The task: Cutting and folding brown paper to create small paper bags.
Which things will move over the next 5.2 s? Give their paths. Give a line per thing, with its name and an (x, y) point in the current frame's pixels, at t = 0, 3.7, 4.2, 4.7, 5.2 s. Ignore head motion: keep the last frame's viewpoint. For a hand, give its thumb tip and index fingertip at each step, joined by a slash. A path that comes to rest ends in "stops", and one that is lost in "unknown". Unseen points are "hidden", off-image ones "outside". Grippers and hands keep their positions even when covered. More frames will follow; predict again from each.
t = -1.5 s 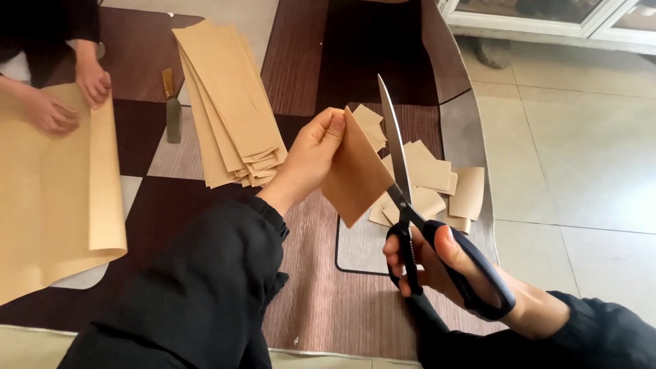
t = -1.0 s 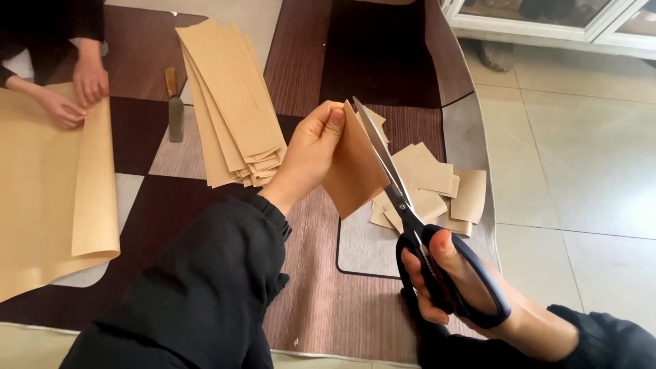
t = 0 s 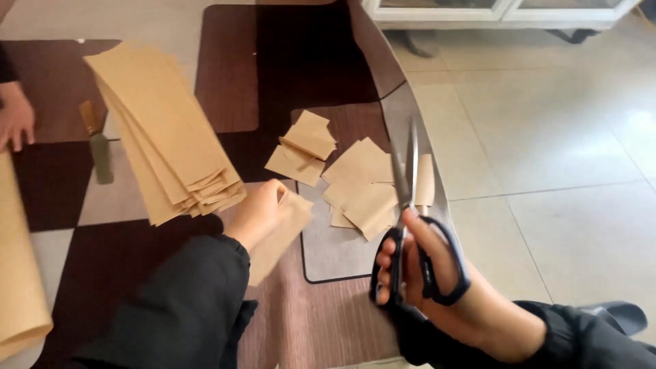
black-handled scissors: (406, 210) (363, 199) (382, 177) (417, 163) (429, 173)
small folded brown paper piece: (279, 234) (311, 148) stops
long brown paper strip: (164, 115) (173, 136) (303, 227) (341, 217) (366, 203)
left hand: (283, 203)/(282, 202) (271, 195)/(267, 197) (323, 173)/(326, 165) (248, 199)/(236, 215) (304, 241)/(308, 246)
right hand: (408, 207)/(389, 249) (335, 253)/(350, 240) (341, 239)/(356, 219) (374, 197)/(396, 195) (428, 236)/(430, 228)

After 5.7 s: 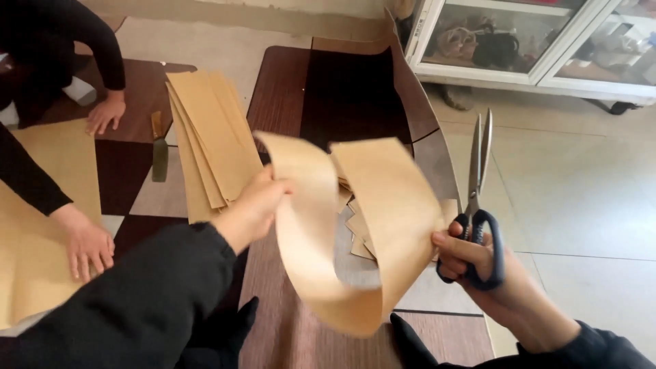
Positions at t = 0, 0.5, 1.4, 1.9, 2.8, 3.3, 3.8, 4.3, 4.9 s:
black-handled scissors: (474, 200) (424, 202) (507, 162) (455, 166) (454, 167) (457, 166) (510, 148) (568, 183) (537, 185)
long brown paper strip: (354, 292) (350, 231) (372, 231) (370, 244) (374, 249) (373, 251) (392, 232) (390, 208) (369, 186)
left hand: (288, 191)/(297, 172) (336, 208)/(340, 207) (356, 202)/(355, 203) (368, 212)/(367, 214) (370, 215)/(370, 216) (371, 219)/(372, 218) (362, 257)/(357, 246) (277, 210)/(275, 212) (250, 144)/(247, 154)
right hand: (439, 238)/(454, 238) (397, 229)/(402, 235) (433, 192)/(460, 192) (407, 206)/(433, 201) (406, 211)/(430, 207) (410, 212)/(432, 208) (455, 187)/(472, 186) (513, 206)/(537, 203) (488, 203)/(512, 202)

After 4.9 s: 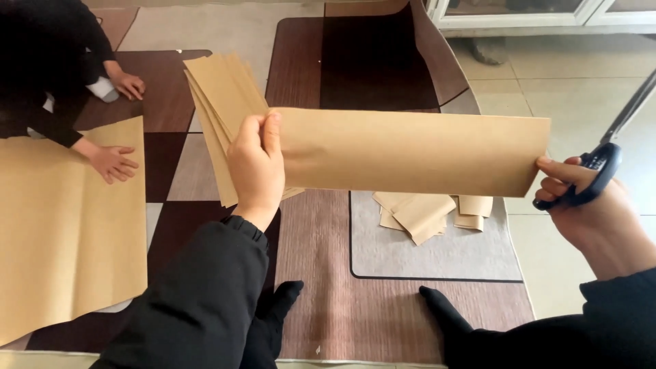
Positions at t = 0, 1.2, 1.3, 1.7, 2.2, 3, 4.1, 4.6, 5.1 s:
black-handled scissors: (609, 137) (463, 129) (479, 124) (500, 124) (510, 120) (490, 127) (449, 169) (473, 156) (436, 174)
long brown paper strip: (405, 153) (415, 207) (410, 205) (413, 212) (400, 202) (385, 208) (378, 210) (409, 212) (375, 217)
left hand: (276, 118)/(274, 129) (410, 183)/(412, 166) (401, 178)/(404, 164) (382, 170)/(383, 163) (395, 171)/(396, 166) (384, 160)/(388, 152) (351, 155)/(364, 157) (383, 163)/(377, 174) (376, 167)/(366, 179)
right hand: (545, 163)/(576, 160) (419, 176)/(443, 174) (430, 171)/(451, 170) (444, 171)/(469, 167) (450, 170)/(474, 164) (453, 179)/(465, 172) (421, 224)/(438, 220) (433, 196)/(466, 195) (418, 213)/(435, 202)

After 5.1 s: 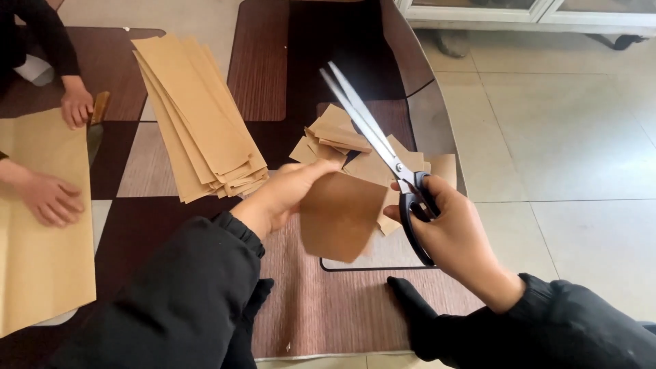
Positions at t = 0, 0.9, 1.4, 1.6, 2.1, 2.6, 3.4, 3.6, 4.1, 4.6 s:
black-handled scissors: (402, 171) (397, 261) (388, 255) (386, 247) (383, 244) (380, 245) (374, 241) stops
long brown paper strip: (341, 215) (271, 200) (292, 230) (299, 231) (300, 228) (297, 230) (297, 233) stops
left hand: (342, 164)/(331, 175) (260, 175)/(261, 138) (289, 205)/(299, 169) (301, 207)/(314, 168) (305, 207)/(313, 163) (301, 208)/(309, 163) (300, 211)/(316, 170) (301, 211)/(316, 170) (299, 211)/(315, 173) (302, 216)/(319, 174)
right hand: (384, 211)/(401, 199) (429, 277)/(402, 306) (420, 273)/(393, 300) (420, 267)/(393, 296) (407, 257)/(407, 298) (403, 271)/(407, 296) (401, 271)/(405, 299) (400, 271)/(404, 298) (399, 275)/(416, 295) (399, 273)/(411, 296)

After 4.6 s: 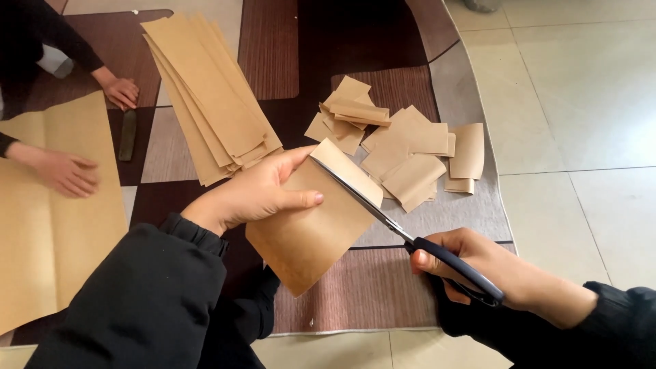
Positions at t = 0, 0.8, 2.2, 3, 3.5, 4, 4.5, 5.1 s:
black-handled scissors: (391, 223) (432, 132) (521, 76) (478, 78) (525, 77) (503, 86) (433, 95) (524, 73)
long brown paper strip: (311, 220) (352, 151) (379, 150) (387, 173) (383, 141) (367, 126) (386, 227) (413, 157)
left hand: (311, 201)/(328, 154) (321, 103)/(319, 101) (373, 151)/(361, 151) (383, 169)/(373, 164) (317, 125)/(319, 134) (298, 84)/(299, 95) (379, 153)/(371, 155) (338, 127)/(340, 131)
right hand: (417, 257)/(431, 279) (384, 181)/(403, 171) (441, 124)/(476, 116) (428, 136)/(447, 135) (456, 122)/(482, 123) (437, 126)/(466, 128) (391, 148)/(414, 146) (451, 122)/(481, 118)

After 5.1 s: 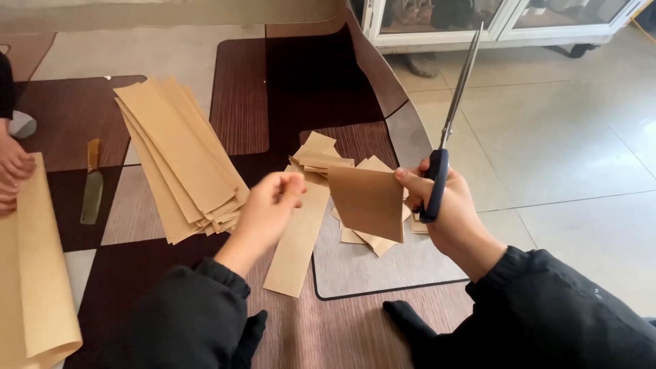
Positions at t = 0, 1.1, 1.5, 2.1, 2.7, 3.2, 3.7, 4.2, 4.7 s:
black-handled scissors: (446, 133) (422, 142) (390, 181) (366, 259) (360, 259) (357, 259) (358, 259) (352, 258) (350, 259)
long brown paper strip: (367, 203) (349, 226) (282, 204) (250, 236) (272, 253) (273, 251) (271, 251) (274, 251) (277, 256)
left hand: (300, 179)/(303, 182) (318, 183)/(315, 201) (254, 172)/(247, 171) (226, 199)/(236, 177) (253, 225)/(267, 186) (256, 226)/(271, 186) (256, 225)/(270, 183) (264, 233)/(279, 186) (270, 237)/(287, 189)
right hand: (395, 172)/(419, 169) (377, 186)/(398, 184) (381, 197)/(386, 232) (389, 274)/(389, 308) (380, 275)/(386, 302) (380, 275)/(393, 302) (380, 276)/(401, 300) (376, 274)/(391, 305) (371, 275)/(389, 304)

